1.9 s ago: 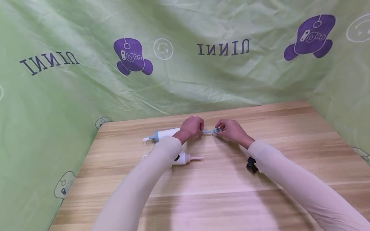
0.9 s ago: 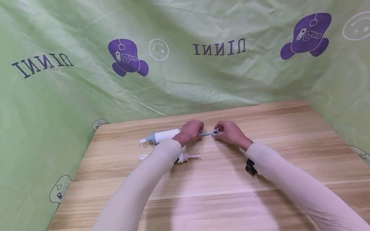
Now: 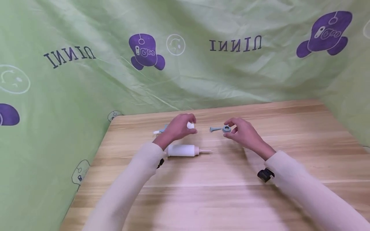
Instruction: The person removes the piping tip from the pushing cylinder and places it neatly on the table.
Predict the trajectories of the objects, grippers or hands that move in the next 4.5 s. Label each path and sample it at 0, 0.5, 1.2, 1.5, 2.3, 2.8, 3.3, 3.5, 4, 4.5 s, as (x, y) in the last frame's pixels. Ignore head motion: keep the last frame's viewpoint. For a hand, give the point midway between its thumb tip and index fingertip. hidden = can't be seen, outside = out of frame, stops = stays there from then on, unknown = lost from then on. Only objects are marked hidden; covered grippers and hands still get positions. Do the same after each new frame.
white and pink pushing cylinder: (182, 151) (182, 151) (182, 151) (182, 151) (181, 148) (183, 149) (185, 147) (186, 147) (188, 147) (190, 147)
pink piping tip: (205, 151) (205, 151) (205, 151) (205, 151) (205, 149) (206, 150) (211, 146) (213, 145) (215, 145) (218, 145)
pink coupler ring: (197, 151) (197, 151) (197, 151) (197, 151) (197, 149) (199, 150) (202, 147) (204, 146) (207, 146) (209, 146)
left hand: (196, 128) (181, 136) (167, 148) (166, 149) (169, 149) (170, 150) (171, 150) (171, 149) (173, 149) (175, 150)
right hand: (225, 130) (217, 136) (213, 143) (208, 146) (198, 150) (200, 151) (202, 147) (204, 146) (206, 145) (208, 146)

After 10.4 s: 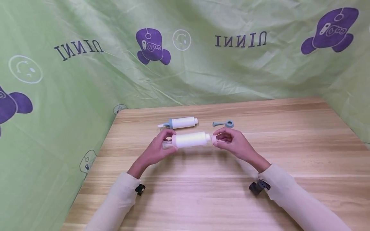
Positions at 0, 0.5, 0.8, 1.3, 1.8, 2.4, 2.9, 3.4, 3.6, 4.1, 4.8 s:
white and pink pushing cylinder: (190, 140) (189, 139) (188, 139) (184, 141) (182, 142) (183, 145) (183, 146) (172, 145) stops
left hand: (176, 142) (175, 142) (173, 141) (170, 142) (169, 143) (170, 147) (171, 146) (177, 142) (181, 142) (193, 144) (208, 146)

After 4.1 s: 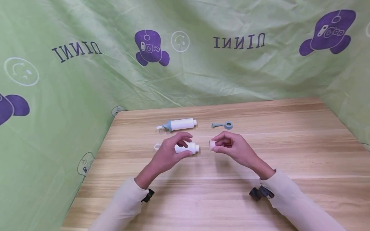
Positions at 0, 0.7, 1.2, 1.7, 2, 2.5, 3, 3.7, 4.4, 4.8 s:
left hand: (192, 146) (207, 148) (208, 150) (206, 148) (205, 147) (204, 148) (206, 149) (208, 151) stops

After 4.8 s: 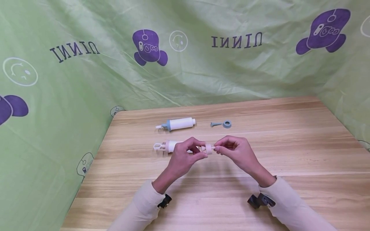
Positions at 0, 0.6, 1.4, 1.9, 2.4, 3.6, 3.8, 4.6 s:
pink piping tip: (212, 148) (211, 148) (211, 148) (205, 147) (207, 146) (214, 143) (213, 143) (219, 139)
pink coupler ring: (209, 149) (208, 149) (209, 149) (212, 148) (215, 146) (229, 139) stops
left hand: (207, 151) (207, 151) (207, 152) (205, 150) (204, 149) (209, 146) (209, 145) (214, 142)
right hand: (216, 148) (214, 148) (210, 149) (213, 147) (216, 146) (231, 138) stops

